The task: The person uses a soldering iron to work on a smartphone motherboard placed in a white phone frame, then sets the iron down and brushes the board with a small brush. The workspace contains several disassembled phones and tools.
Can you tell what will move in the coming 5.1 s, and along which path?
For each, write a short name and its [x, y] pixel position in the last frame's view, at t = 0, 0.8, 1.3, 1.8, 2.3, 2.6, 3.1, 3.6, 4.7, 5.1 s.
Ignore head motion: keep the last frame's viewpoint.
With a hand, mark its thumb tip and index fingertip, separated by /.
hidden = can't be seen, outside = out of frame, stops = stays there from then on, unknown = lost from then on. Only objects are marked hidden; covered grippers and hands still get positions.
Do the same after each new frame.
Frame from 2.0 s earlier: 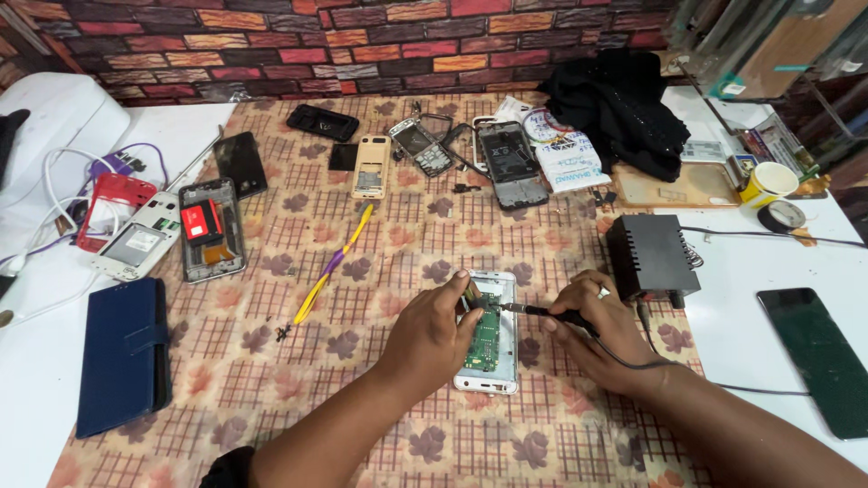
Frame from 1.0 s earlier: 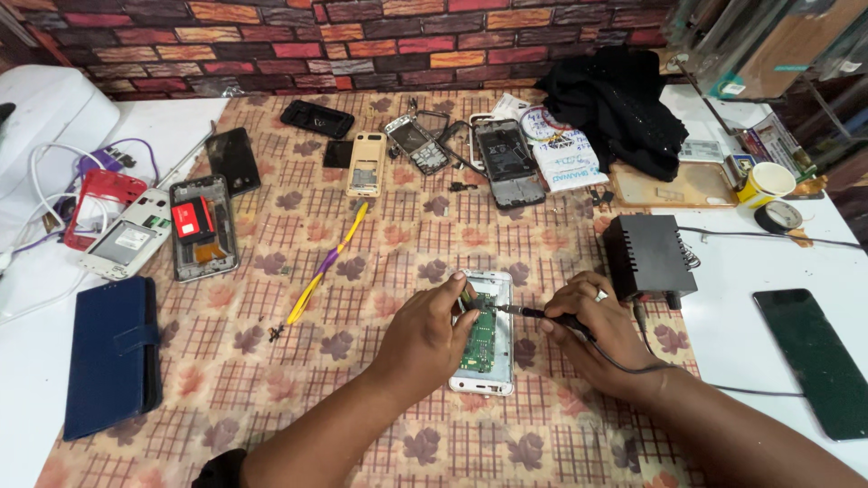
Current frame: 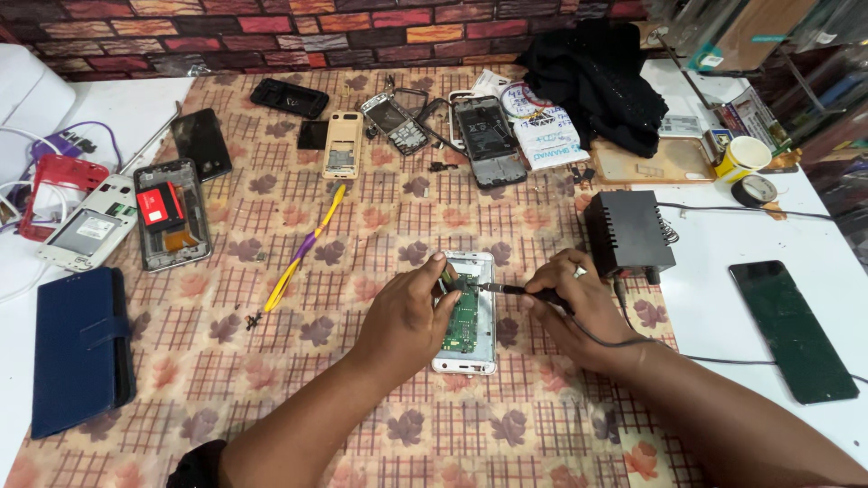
black corded soldering iron: [526, 291] [525, 290] [515, 306] [527, 279] [526, 281] [526, 287] [522, 294] [528, 283] [525, 291] [524, 293]
right hand: [528, 303]/[535, 285] [528, 301]/[536, 286] [526, 323]/[521, 312] [532, 286]/[540, 276] [530, 290]/[538, 279] [526, 295]/[537, 284] [521, 305]/[528, 293] [530, 290]/[539, 279] [526, 301]/[535, 288] [524, 302]/[533, 290]

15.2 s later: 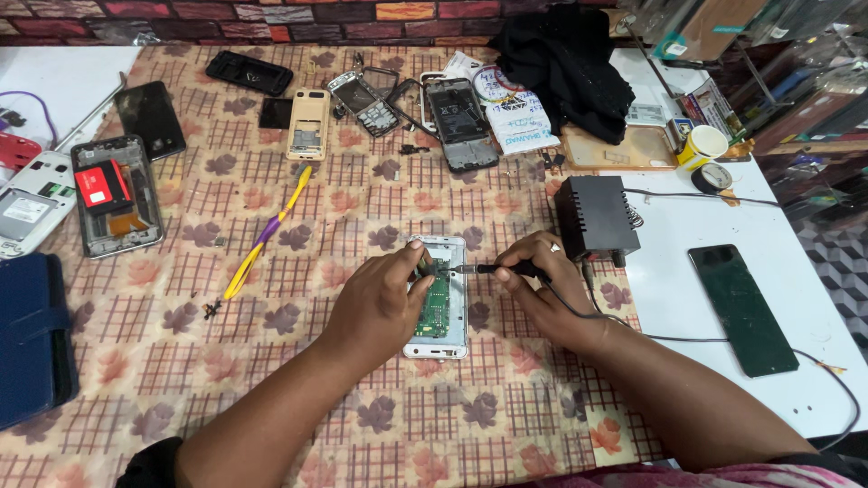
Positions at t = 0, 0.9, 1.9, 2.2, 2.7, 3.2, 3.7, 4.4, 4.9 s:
black corded soldering iron: [500, 268] [492, 283] [497, 275] [492, 284] [503, 267] stops
right hand: [499, 274]/[509, 266] [491, 294]/[495, 287] [496, 284]/[502, 273] [492, 294]/[495, 287] [503, 272]/[512, 265] [501, 275]/[509, 265] stops

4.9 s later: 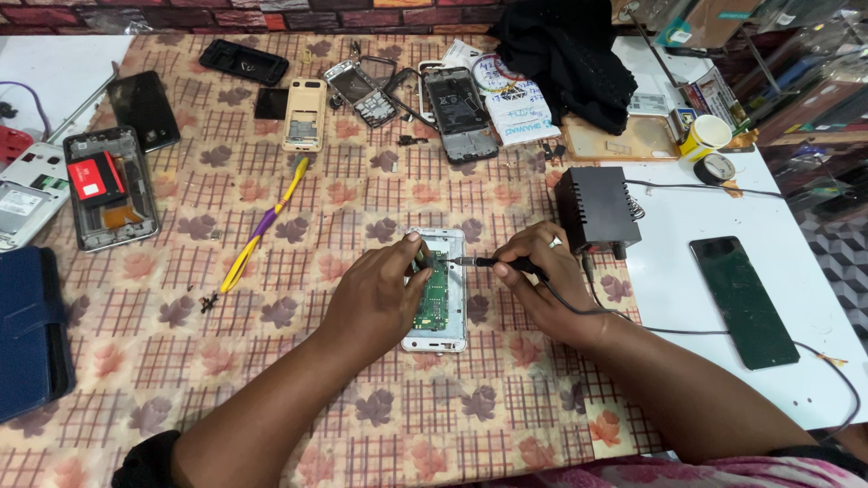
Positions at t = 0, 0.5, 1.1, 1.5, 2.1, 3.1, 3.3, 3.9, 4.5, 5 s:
right hand: [498, 270]/[507, 262] [497, 272]/[506, 264] [494, 274]/[504, 265] [492, 278]/[498, 271] [493, 280]/[499, 271] [492, 282]/[497, 276] stops

